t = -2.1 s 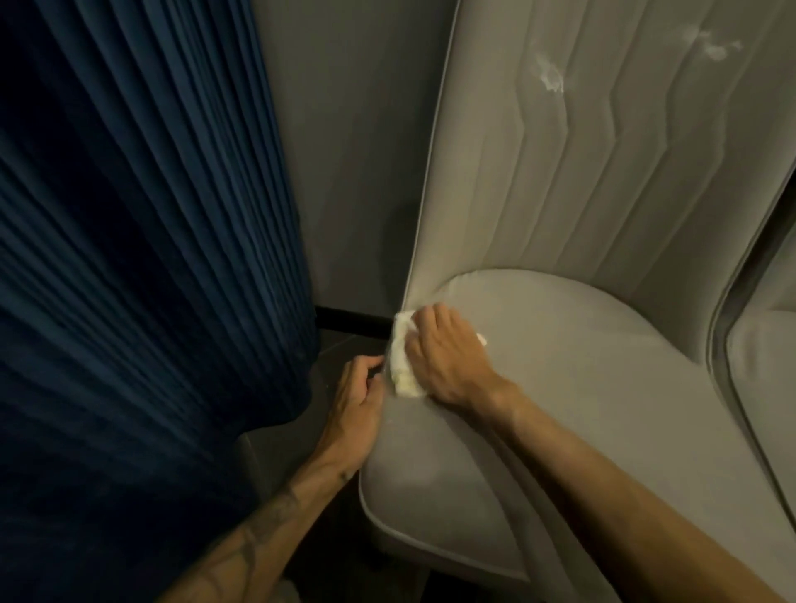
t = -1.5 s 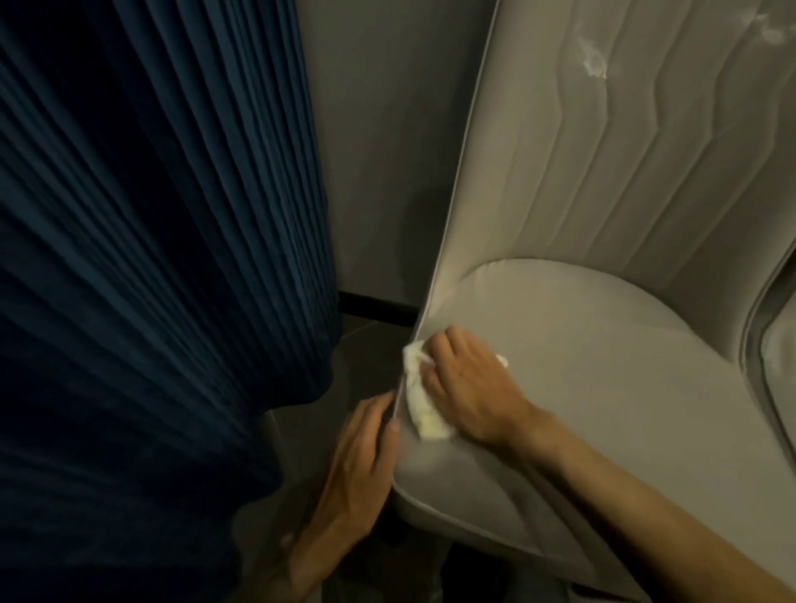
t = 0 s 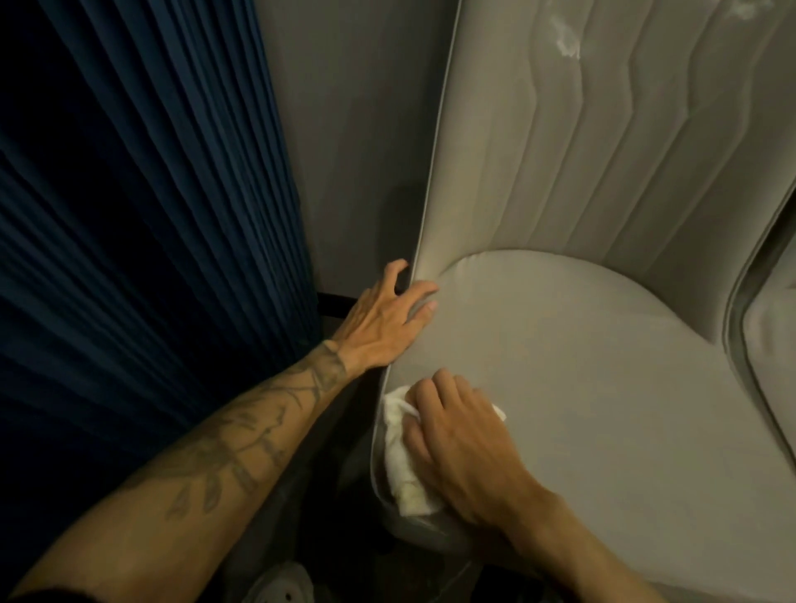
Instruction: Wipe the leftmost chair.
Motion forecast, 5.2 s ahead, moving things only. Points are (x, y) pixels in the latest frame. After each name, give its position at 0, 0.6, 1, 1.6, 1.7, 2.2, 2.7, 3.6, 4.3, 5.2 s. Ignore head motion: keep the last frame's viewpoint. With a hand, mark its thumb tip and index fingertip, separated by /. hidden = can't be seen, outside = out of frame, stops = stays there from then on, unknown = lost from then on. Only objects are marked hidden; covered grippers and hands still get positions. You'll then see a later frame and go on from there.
white towel: (408, 450) (377, 448) (388, 456) (474, 379) (431, 374) (446, 288) (463, 279) (615, 115) outside (637, 71)
left hand: (432, 304)/(431, 288) (425, 302)/(431, 288) (424, 304)/(431, 289) (427, 305)/(432, 288) (428, 305)/(433, 286) (428, 302)/(431, 290) (432, 301)/(445, 286) outside outside outside
right hand: (407, 410)/(420, 411) (379, 415)/(396, 413) (391, 420)/(410, 418) (483, 352)/(498, 354) (441, 348)/(453, 349) (451, 266)/(462, 270) (473, 255)/(480, 262) (622, 109)/(634, 104) outside (639, 64)/(655, 47)

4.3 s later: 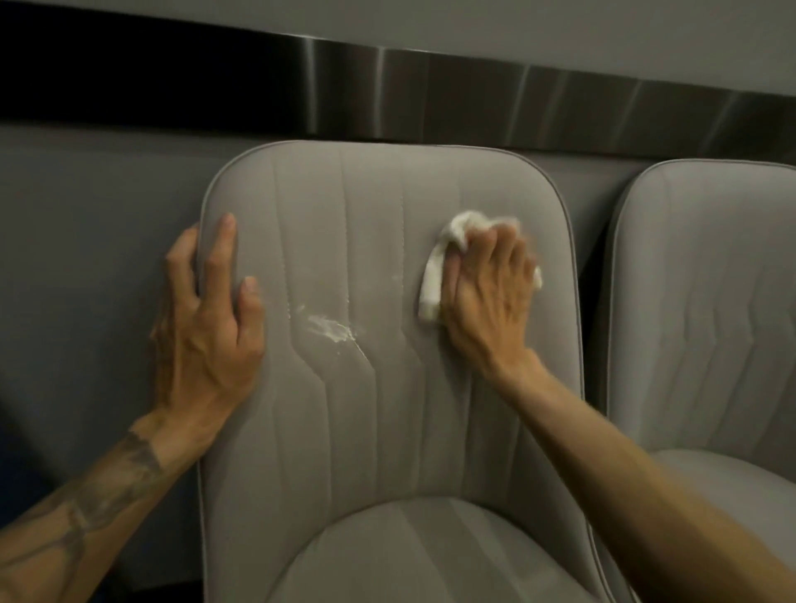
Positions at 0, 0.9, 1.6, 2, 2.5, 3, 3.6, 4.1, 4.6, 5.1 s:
white towel: (448, 257) (412, 337) (412, 226) (401, 211) (372, 291) (363, 286) (347, 234) (312, 245) (301, 239) (313, 331)
right hand: (458, 251)/(471, 241) (411, 330)/(419, 316) (421, 212)/(433, 206) (412, 197)/(425, 197) (372, 284)/(384, 273) (360, 277)/(372, 266) (348, 226)/(362, 223) (312, 226)/(329, 223) (309, 220)/(325, 216) (314, 324)/(327, 307)

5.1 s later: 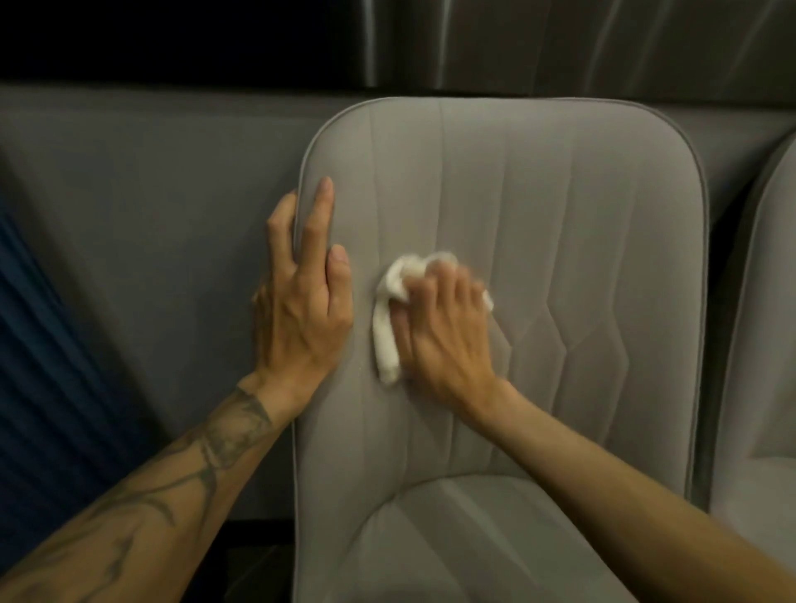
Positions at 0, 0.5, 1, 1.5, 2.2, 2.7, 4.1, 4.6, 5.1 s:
white towel: (398, 305) (410, 335) (469, 292) (500, 335) (480, 397) (414, 301) (288, 321) (397, 536) (378, 563)
left hand: (336, 243)/(326, 181) (336, 246)/(326, 185) (331, 248)/(322, 184) (332, 244)/(321, 183) (328, 243)/(315, 183) (327, 244)/(316, 181) (314, 475)/(290, 407) (302, 598)/(281, 518) outside/(281, 541)
right hand: (399, 297)/(413, 280) (405, 329)/(414, 315) (471, 286)/(481, 274) (514, 325)/(524, 320) (487, 387)/(498, 378) (428, 288)/(440, 285) (296, 307)/(311, 301) (393, 504)/(404, 504) (377, 525)/(394, 523)

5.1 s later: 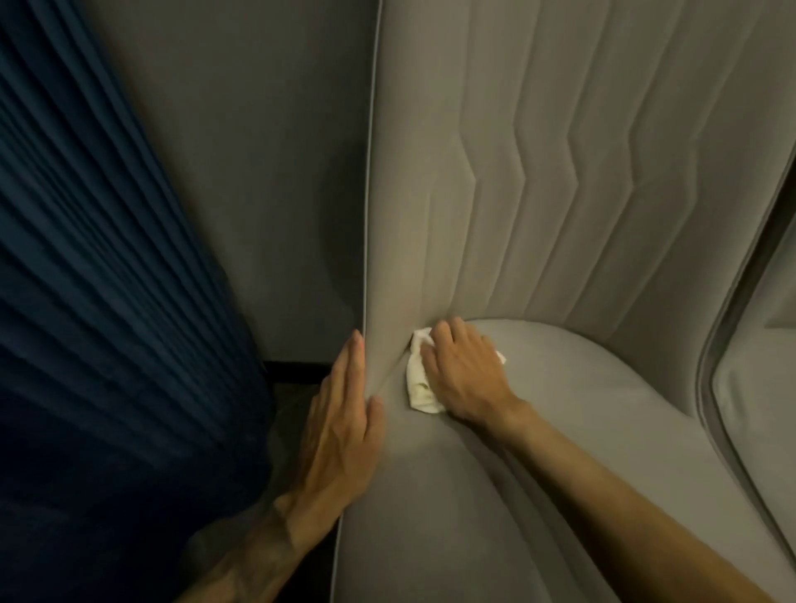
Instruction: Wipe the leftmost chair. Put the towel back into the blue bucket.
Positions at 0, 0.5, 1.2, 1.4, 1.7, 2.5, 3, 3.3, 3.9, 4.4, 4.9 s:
white towel: (427, 370) (362, 544) hidden hidden hidden hidden hidden hidden hidden hidden outside
left hand: (375, 394)/(354, 335) (367, 546)/(334, 487) unknown
right hand: (428, 342)/(440, 344) (357, 554)/(373, 520) unknown

